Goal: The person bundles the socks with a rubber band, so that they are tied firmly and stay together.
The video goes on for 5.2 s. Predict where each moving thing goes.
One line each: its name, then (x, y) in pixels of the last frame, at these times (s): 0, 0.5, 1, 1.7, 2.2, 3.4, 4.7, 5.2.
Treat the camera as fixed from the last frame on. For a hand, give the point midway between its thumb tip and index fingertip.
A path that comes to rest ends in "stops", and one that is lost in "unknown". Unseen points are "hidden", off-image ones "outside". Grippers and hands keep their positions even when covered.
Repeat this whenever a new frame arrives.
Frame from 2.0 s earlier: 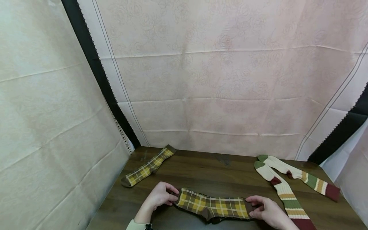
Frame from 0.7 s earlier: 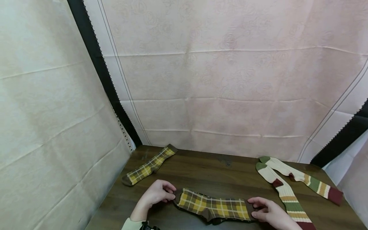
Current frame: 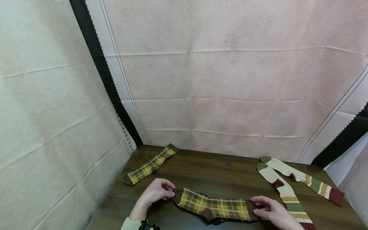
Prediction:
yellow and brown plaid sock: (152, 166) (152, 166) (152, 166) (152, 166) (152, 166) (150, 165) (188, 175) (199, 179)
left hand: (173, 192) (171, 185) (168, 176) (160, 165) (162, 158) (166, 157) (203, 176) (213, 182)
right hand: (251, 204) (251, 202) (246, 195) (241, 191) (239, 191) (237, 189) (229, 182) (231, 181)

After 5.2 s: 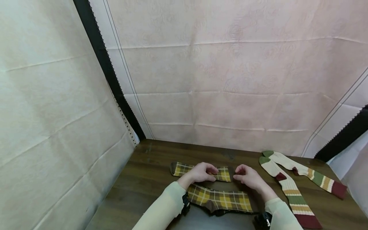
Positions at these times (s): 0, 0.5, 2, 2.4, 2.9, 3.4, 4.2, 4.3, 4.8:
left hand: (216, 175) (219, 178) (179, 162) (174, 164) (176, 166) (175, 167) (174, 168) (175, 167) (176, 163)

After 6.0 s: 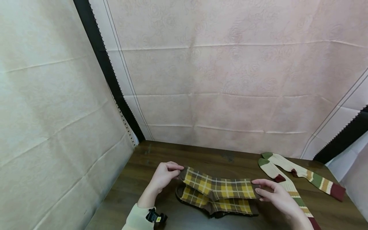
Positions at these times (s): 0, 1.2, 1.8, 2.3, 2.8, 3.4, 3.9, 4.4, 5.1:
yellow and brown plaid sock: (217, 188) (215, 200) stops
left hand: (180, 170) (179, 182) (179, 186) (179, 190) (178, 191) (178, 191) (178, 190) (179, 189) (177, 180)
right hand: (251, 186) (251, 199) (252, 201) (253, 204) (252, 205) (252, 205) (252, 204) (252, 204) (261, 187)

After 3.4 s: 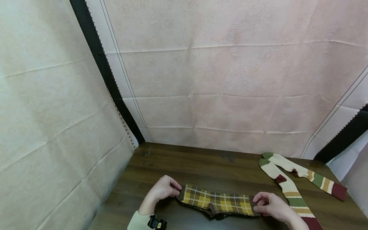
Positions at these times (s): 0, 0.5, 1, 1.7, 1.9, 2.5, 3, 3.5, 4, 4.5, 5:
cream striped sock with red cuff: (288, 187) (288, 187) (288, 187) (288, 187) (288, 187) (285, 188) (276, 185) (259, 181) (236, 180) (232, 181) (231, 182)
left hand: (179, 193) (179, 192) (179, 191) (177, 182) (176, 179) (176, 178) (176, 177) (176, 177) (178, 178) (187, 174) (196, 168)
right hand: (253, 206) (253, 205) (253, 205) (262, 187) (274, 175) (280, 174) (269, 178) (248, 175) (224, 177) (230, 173) (258, 181)

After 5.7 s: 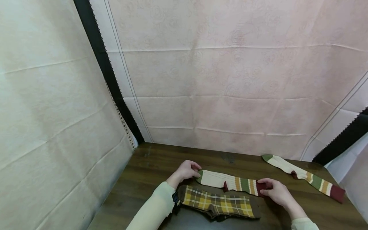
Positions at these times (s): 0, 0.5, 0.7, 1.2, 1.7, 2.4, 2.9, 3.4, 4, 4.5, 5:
cream striped sock with red cuff: (232, 183) (232, 183) (232, 183) (232, 183) (232, 183) (230, 181) (228, 176) (225, 184) (222, 193) (222, 198) (221, 202)
left hand: (200, 173) (198, 177) (198, 176) (198, 175) (198, 176) (195, 174) (193, 166) (189, 168) (184, 175) (184, 180) (184, 186)
right hand: (258, 187) (258, 186) (258, 186) (258, 186) (258, 187) (258, 180) (258, 176) (257, 181) (254, 191) (254, 196) (254, 200)

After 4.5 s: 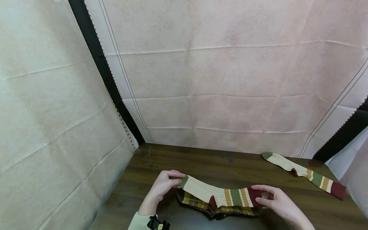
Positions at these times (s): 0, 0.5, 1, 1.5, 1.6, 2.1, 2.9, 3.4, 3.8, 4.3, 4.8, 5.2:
left hand: (183, 179) (183, 185) (182, 188) (182, 187) (181, 187) (180, 192) (179, 189) (178, 183) (178, 181) stops
right hand: (253, 194) (253, 198) (252, 199) (253, 198) (252, 198) (251, 201) (254, 197) (266, 178) (277, 169) (287, 164) (285, 167) (286, 169)

